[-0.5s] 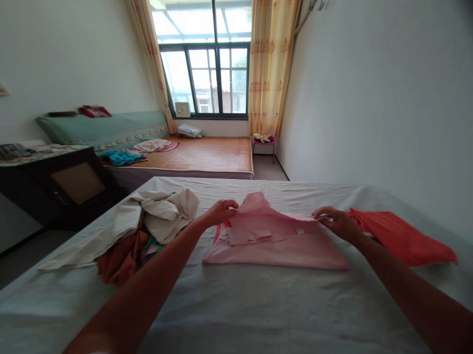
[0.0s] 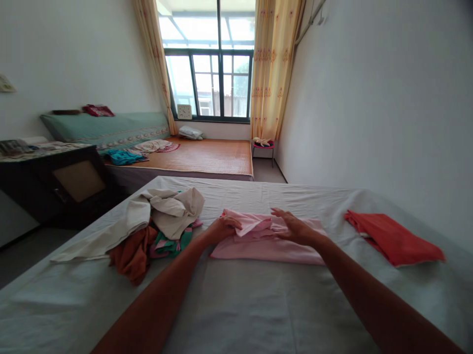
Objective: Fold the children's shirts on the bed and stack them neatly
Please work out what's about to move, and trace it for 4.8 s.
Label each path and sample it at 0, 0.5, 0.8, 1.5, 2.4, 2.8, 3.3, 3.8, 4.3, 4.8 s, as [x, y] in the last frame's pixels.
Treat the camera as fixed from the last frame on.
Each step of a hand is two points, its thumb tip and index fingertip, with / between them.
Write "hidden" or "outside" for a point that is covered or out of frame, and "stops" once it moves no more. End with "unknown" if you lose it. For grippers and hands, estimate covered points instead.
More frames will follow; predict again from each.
pink child's shirt: [266, 238] [270, 241] [269, 240] [273, 239] [273, 238] [275, 239] [281, 240] [280, 242] [272, 242] [252, 247]
left hand: [236, 230]/[241, 230] [234, 222]/[236, 223] [235, 216]/[238, 211] [228, 218]/[232, 216] [248, 236]/[252, 224] [249, 237]/[251, 225] [258, 241]/[261, 230] [263, 251]/[268, 237] [259, 254]/[266, 240] [236, 220]/[242, 217]
right hand: [280, 232]/[272, 211] [267, 225]/[263, 222] [269, 220]/[264, 216] [255, 239]/[248, 228] [285, 224]/[285, 215] [309, 229]/[309, 220] [318, 230]/[319, 221] [319, 234]/[325, 237] [321, 232]/[322, 226] [255, 218]/[257, 212]

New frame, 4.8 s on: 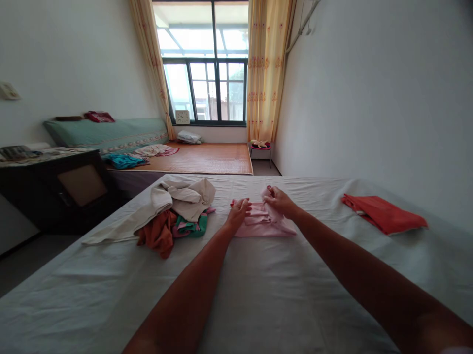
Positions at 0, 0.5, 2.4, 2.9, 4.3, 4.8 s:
pink child's shirt: [265, 218] [255, 221] [393, 215] stops
white shirt with cartoon print: [171, 199] [171, 199] [171, 199] [173, 199] [286, 200] [285, 210]
right hand: [265, 198]/[265, 194] [264, 203]/[259, 201] [435, 210]/[444, 202] [300, 208]/[293, 198] unknown

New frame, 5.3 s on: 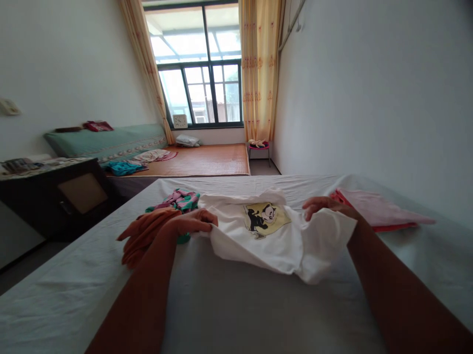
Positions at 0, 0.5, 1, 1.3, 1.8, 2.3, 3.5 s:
white shirt with cartoon print: [266, 231] [248, 238] [250, 234] [250, 235] [253, 232] [250, 218] [258, 222]
left hand: [216, 230]/[216, 234] [212, 214]/[213, 208] [215, 211]/[212, 204] [217, 205]/[217, 200] [214, 191]/[215, 188] [226, 212]/[228, 213] [203, 254]/[213, 253]

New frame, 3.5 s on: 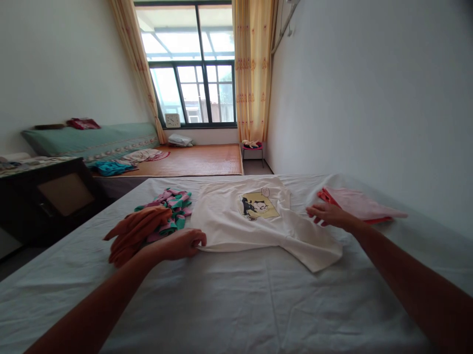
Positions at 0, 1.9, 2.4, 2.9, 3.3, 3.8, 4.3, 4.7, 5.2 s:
white shirt with cartoon print: [248, 218] [247, 205] [252, 207] [250, 213] stops
left hand: [193, 251]/[203, 249] [200, 199]/[199, 198] [205, 217]/[206, 212] [197, 230]/[199, 229] [200, 219]/[202, 216] [200, 215]/[203, 208] [230, 233]/[229, 221] [217, 226]/[211, 216] [221, 222]/[222, 214]
right hand: [306, 209]/[310, 218] [301, 181]/[298, 182] [305, 205]/[307, 209] [314, 222]/[322, 227] [295, 203]/[297, 201] [290, 192]/[292, 185] [270, 227]/[269, 213] [307, 216]/[306, 207] [291, 206]/[289, 200]

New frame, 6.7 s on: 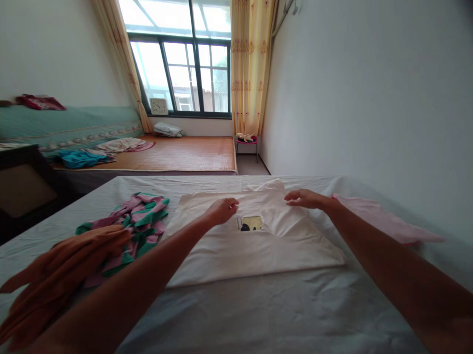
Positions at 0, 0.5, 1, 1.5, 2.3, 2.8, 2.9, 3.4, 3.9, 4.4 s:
white shirt with cartoon print: [248, 236] [247, 234] [257, 239] [249, 237] [250, 238] [243, 237] [243, 237] [239, 233] [236, 236] [243, 242]
left hand: [235, 207]/[238, 205] [264, 216]/[259, 211] [267, 214]/[270, 211] [279, 244]/[286, 243] [283, 238]/[286, 228] [290, 251]/[280, 231] [290, 251]/[280, 230] [282, 238]/[276, 238] [185, 202]/[180, 194] [175, 214]/[181, 211]
right hand: [288, 203]/[285, 200] [296, 208]/[292, 201] [305, 209]/[303, 209] [314, 212]/[307, 213] [297, 207]/[294, 209] [296, 220]/[295, 221] [285, 226]/[286, 226] [283, 190]/[286, 186] [268, 183]/[273, 188] [305, 208]/[296, 203]

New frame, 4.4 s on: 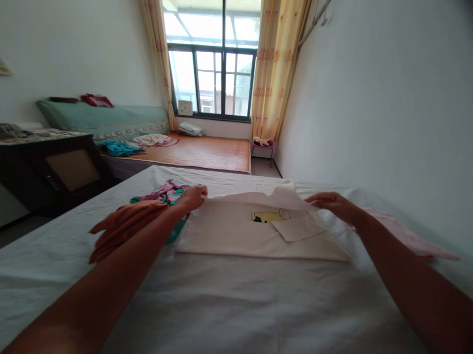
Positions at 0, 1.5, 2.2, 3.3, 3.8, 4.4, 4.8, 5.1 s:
white shirt with cartoon print: [257, 224] [263, 231] [259, 231] [253, 232] [255, 231] [277, 232] stops
left hand: [201, 198]/[206, 197] [286, 244]/[288, 244] [280, 227]/[286, 219] [200, 219]/[200, 215] [202, 218]/[198, 214] [258, 223]/[260, 213] [258, 218]/[258, 208] [264, 209]/[263, 207]
right hand: [314, 206]/[306, 202] [330, 248]/[321, 247] [310, 221]/[302, 214] [314, 240]/[295, 227] [304, 240]/[295, 227] stops

